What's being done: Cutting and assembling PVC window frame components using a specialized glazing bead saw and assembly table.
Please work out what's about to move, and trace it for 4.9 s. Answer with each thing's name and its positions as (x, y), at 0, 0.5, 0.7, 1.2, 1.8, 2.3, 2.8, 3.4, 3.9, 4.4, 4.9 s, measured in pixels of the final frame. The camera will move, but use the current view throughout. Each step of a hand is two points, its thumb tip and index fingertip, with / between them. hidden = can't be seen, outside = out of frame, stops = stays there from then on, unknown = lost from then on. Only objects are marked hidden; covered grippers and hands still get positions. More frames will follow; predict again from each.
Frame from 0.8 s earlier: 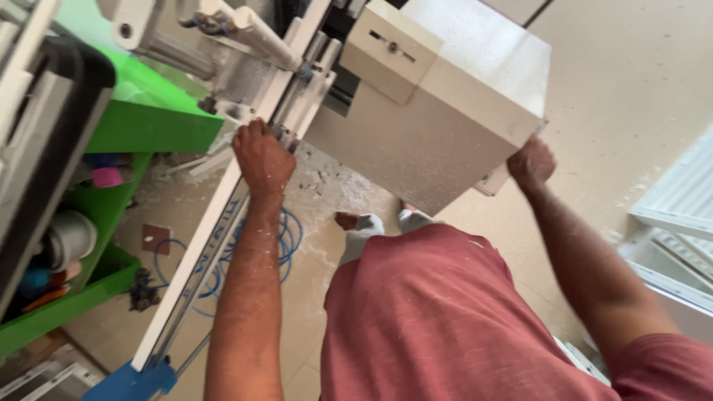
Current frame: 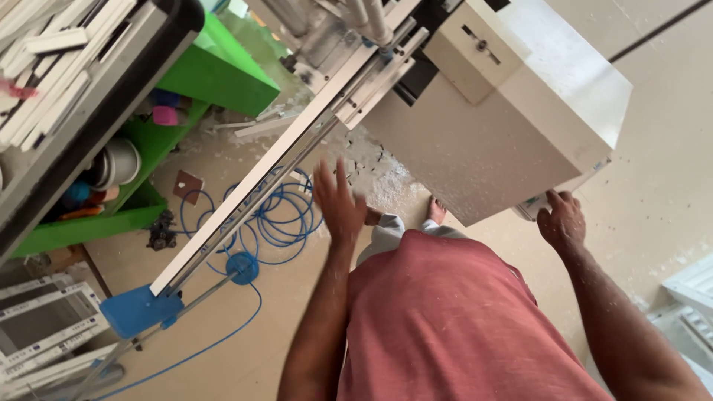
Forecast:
left hand: (356, 194)/(335, 159) (338, 288)/(331, 281) (350, 272)/(345, 262) (357, 266)/(350, 257) (357, 272)/(352, 266) (359, 272)/(350, 264) (358, 272)/(349, 263) (355, 271)/(349, 262) (355, 270)/(348, 260) (349, 268)/(347, 260) (346, 277)/(343, 269)
right hand: (544, 211)/(547, 188) (546, 205)/(543, 183) (544, 206)/(542, 183) (542, 204)/(539, 183) (541, 204)/(538, 186) (541, 202)/(539, 186) (540, 201)/(538, 187) (541, 200)/(538, 186) (541, 201)/(537, 187) (541, 200)/(538, 187) (558, 175)/(576, 168)

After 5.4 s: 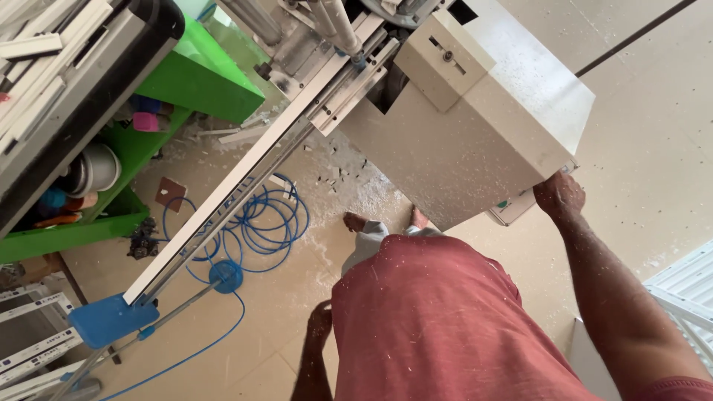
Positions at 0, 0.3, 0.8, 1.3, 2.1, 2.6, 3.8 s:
left hand: (333, 309)/(332, 299) (334, 304)/(334, 295) (332, 292)/(336, 285) (332, 287)/(338, 283) (332, 280)/(339, 278) (332, 279)/(338, 277) (315, 237)/(309, 222)

